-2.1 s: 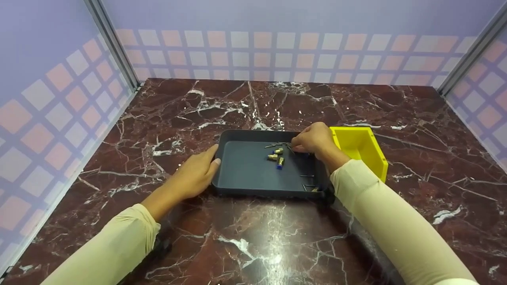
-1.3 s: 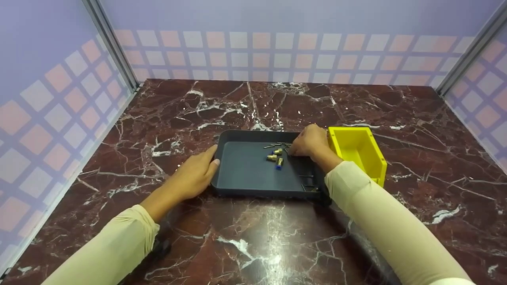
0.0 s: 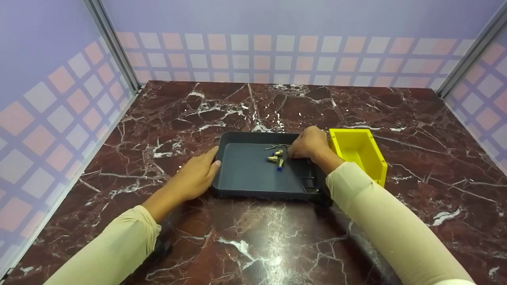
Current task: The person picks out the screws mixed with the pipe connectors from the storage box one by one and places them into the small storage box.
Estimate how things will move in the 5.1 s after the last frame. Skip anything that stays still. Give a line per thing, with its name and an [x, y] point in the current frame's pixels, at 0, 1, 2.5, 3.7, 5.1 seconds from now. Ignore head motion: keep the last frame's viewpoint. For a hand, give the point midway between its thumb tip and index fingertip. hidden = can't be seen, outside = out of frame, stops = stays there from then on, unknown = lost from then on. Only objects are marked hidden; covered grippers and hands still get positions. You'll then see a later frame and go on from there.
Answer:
thin metal screw: hidden [289, 150] [319, 131] [347, 138] hidden
right hand: [291, 150] [289, 148] [316, 127] [345, 135] [343, 136]

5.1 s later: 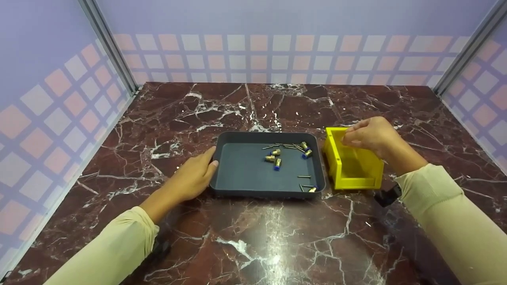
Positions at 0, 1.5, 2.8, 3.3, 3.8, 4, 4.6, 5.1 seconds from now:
right hand: [340, 135] [294, 130] [284, 138] [287, 141] [289, 145] [289, 147] stops

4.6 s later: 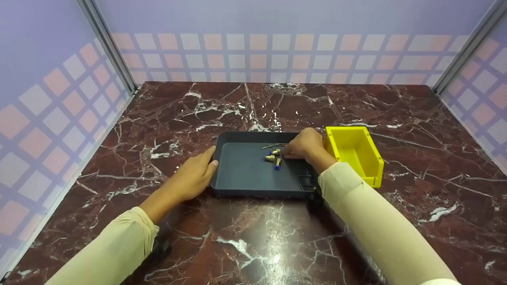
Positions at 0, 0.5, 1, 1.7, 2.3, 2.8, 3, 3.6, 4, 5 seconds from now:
thin metal screw: hidden hidden hidden [283, 153] [283, 150] [291, 144] [294, 142] [317, 129] [336, 125] [346, 136]
right hand: [288, 148] [288, 149] [285, 149] [283, 147] [283, 144] [288, 138] [291, 135] [316, 124] [333, 122] [342, 132]

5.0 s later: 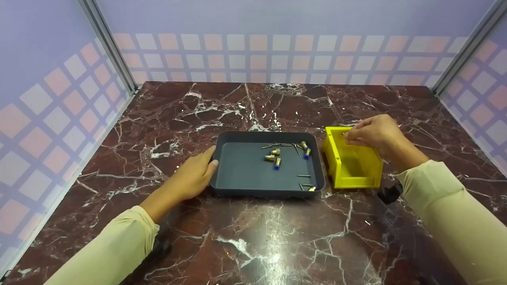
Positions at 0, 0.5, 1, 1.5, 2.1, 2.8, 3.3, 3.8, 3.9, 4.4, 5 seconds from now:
thin metal screw: [345, 135] [345, 136] [346, 137] [354, 158] stops
right hand: [342, 132] [342, 133] [342, 133] [343, 133] [336, 130] [320, 126] [306, 127] [297, 129] [296, 128] [292, 132] [293, 138]

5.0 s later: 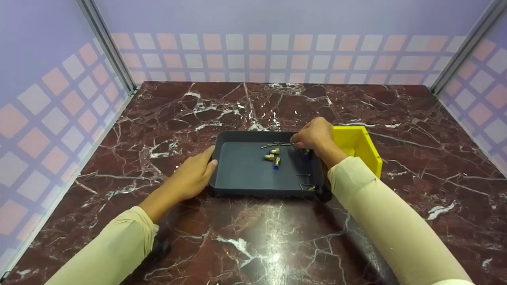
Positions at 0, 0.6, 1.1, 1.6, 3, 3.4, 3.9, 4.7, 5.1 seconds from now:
thin metal screw: hidden hidden hidden hidden hidden [290, 151] [294, 146] [318, 133] [333, 131]
right hand: [292, 137] [293, 141] [294, 139] [299, 142] [293, 147] [290, 146] [295, 140] [315, 127] [329, 124]

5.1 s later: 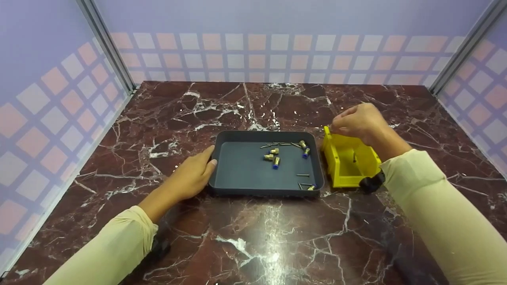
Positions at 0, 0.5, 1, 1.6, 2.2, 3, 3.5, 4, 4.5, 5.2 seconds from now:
thin metal screw: [333, 131] [344, 134] [345, 138] [348, 137] hidden hidden hidden hidden hidden hidden
right hand: [328, 124] [339, 128] [342, 130] [343, 130] [341, 129] [315, 126] [302, 128] [291, 130] [287, 134] [289, 140]

